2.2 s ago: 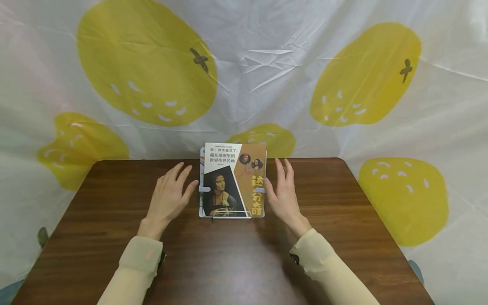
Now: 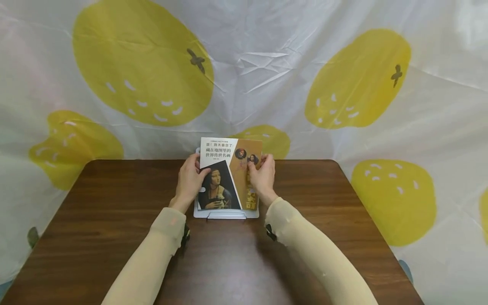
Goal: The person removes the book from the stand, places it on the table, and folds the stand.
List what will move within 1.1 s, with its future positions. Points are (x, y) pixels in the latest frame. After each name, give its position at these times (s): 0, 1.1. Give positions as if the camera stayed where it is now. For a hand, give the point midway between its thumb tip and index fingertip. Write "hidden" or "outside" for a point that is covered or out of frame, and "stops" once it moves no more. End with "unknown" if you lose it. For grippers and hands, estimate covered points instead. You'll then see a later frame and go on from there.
art book with portrait cover: (230, 174) (230, 148)
left hand: (211, 161) (210, 138)
right hand: (258, 159) (258, 135)

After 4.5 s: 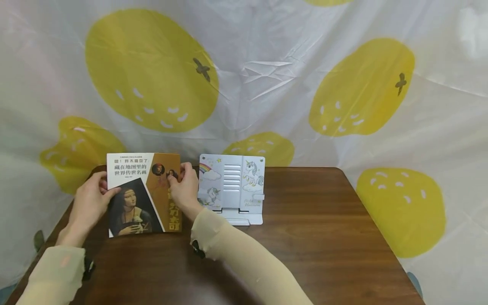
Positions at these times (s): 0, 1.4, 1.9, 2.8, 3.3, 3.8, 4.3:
art book with portrait cover: (145, 194) (143, 220) (143, 224) stops
left hand: (124, 180) (128, 205) (130, 209) (133, 211) (136, 207) (148, 203) (162, 197)
right hand: (181, 171) (180, 192) (182, 199) (180, 201) (177, 201) (183, 213) (194, 211)

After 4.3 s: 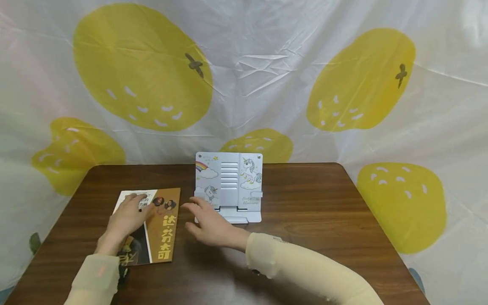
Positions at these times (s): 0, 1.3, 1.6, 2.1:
left hand: (159, 197) (199, 167) (205, 160) (207, 158)
right hand: (191, 210) (244, 161) (247, 159) (254, 155)

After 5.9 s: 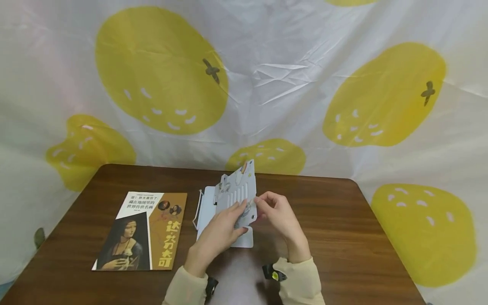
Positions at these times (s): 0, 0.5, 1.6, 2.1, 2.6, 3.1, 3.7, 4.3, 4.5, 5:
left hand: (250, 211) (242, 214) (233, 213) (230, 210) (226, 209) stops
right hand: (257, 199) (262, 169) (265, 173) (268, 178) (272, 183) (272, 187) (276, 187) (251, 206) (245, 207) (246, 210)

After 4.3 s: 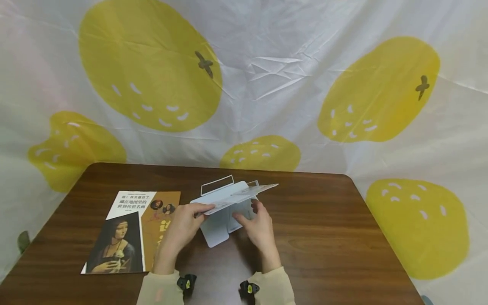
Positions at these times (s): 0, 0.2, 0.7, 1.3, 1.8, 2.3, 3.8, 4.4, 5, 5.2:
left hand: (216, 207) (216, 207) (218, 205) (216, 200) (215, 198) stops
right hand: (246, 203) (240, 205) (242, 207) (242, 207) (241, 206) (237, 206) (234, 213) (235, 214) (238, 208) (248, 203)

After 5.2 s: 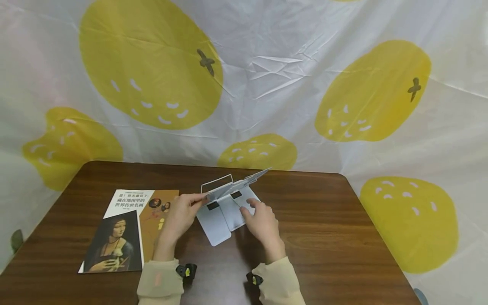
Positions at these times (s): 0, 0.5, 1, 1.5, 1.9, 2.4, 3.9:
pale blue folding book stand: (231, 202) (232, 204) (235, 205) (236, 206) (237, 206) (239, 206) (241, 208)
left hand: (213, 194) (218, 201) (218, 211) (220, 215) (224, 218) (231, 220) (237, 228)
right hand: (247, 201) (262, 192) (261, 197) (264, 202) (268, 205) (273, 207) (277, 214)

